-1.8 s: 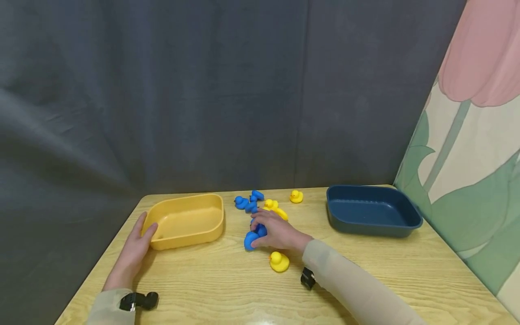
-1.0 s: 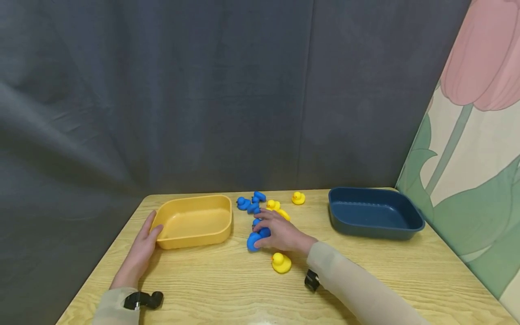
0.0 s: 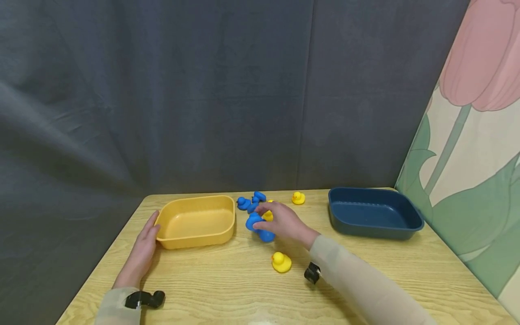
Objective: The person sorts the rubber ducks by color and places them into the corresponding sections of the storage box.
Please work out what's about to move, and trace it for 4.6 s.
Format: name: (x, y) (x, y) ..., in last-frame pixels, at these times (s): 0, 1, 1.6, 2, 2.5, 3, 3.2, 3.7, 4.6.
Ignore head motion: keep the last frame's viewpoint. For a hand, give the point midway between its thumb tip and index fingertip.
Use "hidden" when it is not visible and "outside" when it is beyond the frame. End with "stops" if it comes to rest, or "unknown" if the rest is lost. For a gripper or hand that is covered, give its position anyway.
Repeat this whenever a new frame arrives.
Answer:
blue rubber duck: (253, 222) (237, 213) (227, 218) stops
right hand: (259, 220) (242, 211) (233, 216) (231, 216) (230, 216) (235, 210) (242, 207) (258, 204) (271, 216)

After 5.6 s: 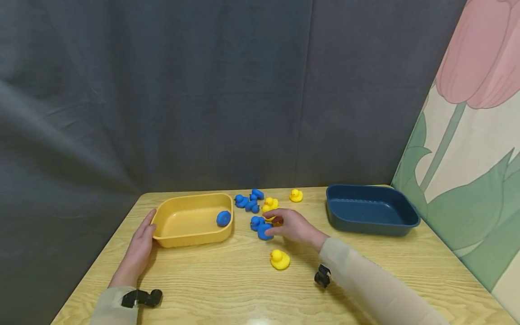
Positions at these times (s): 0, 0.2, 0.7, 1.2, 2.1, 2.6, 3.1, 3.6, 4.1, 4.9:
blue rubber duck: (265, 232) (265, 232) (264, 232) (264, 233) (265, 233) (261, 220) (246, 212) (228, 215) (221, 219) (217, 228)
right hand: (270, 224) (269, 226) (269, 227) (270, 231) (270, 231) (265, 218) (250, 211) (233, 213) (225, 217) (245, 208)

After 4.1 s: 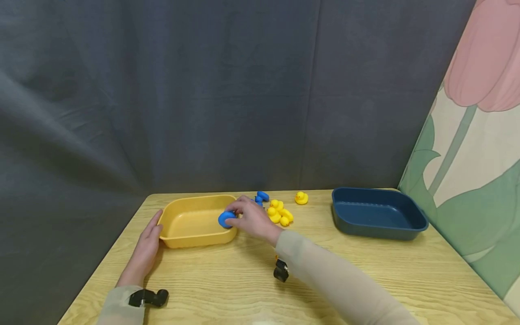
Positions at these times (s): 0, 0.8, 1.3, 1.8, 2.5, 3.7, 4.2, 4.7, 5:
blue rubber duck: (227, 219) (222, 229) stops
blue rubber duck: (261, 226) (261, 226) (261, 226) (261, 226) (262, 225) (261, 217) (259, 214) (254, 209) (252, 207)
right hand: (230, 217) (250, 209) (262, 213) (264, 221) (265, 226) (262, 219) (260, 216) (256, 210) (252, 208)

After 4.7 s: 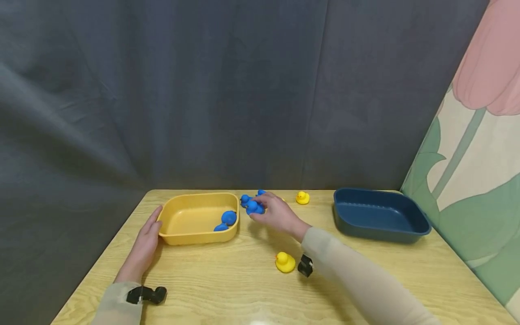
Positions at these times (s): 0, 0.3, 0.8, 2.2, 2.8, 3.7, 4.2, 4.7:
blue rubber duck: (254, 208) (253, 206) (242, 203) (210, 225) stops
right hand: (256, 209) (253, 207) (243, 205) (261, 199) (263, 203) stops

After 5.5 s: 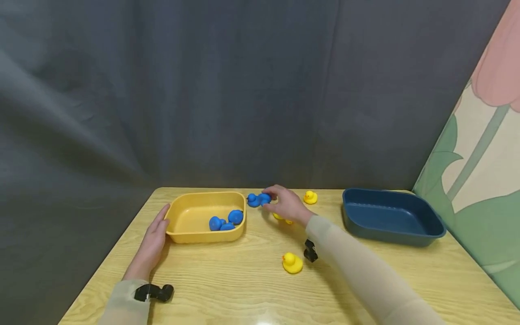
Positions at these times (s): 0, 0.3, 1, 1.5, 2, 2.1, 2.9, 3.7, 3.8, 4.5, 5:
blue rubber duck: (264, 199) (263, 196) (247, 196) (237, 197) (228, 205) (215, 210) stops
right hand: (268, 199) (268, 197) (251, 198) (241, 198) (236, 197) (238, 195) (254, 189) unknown

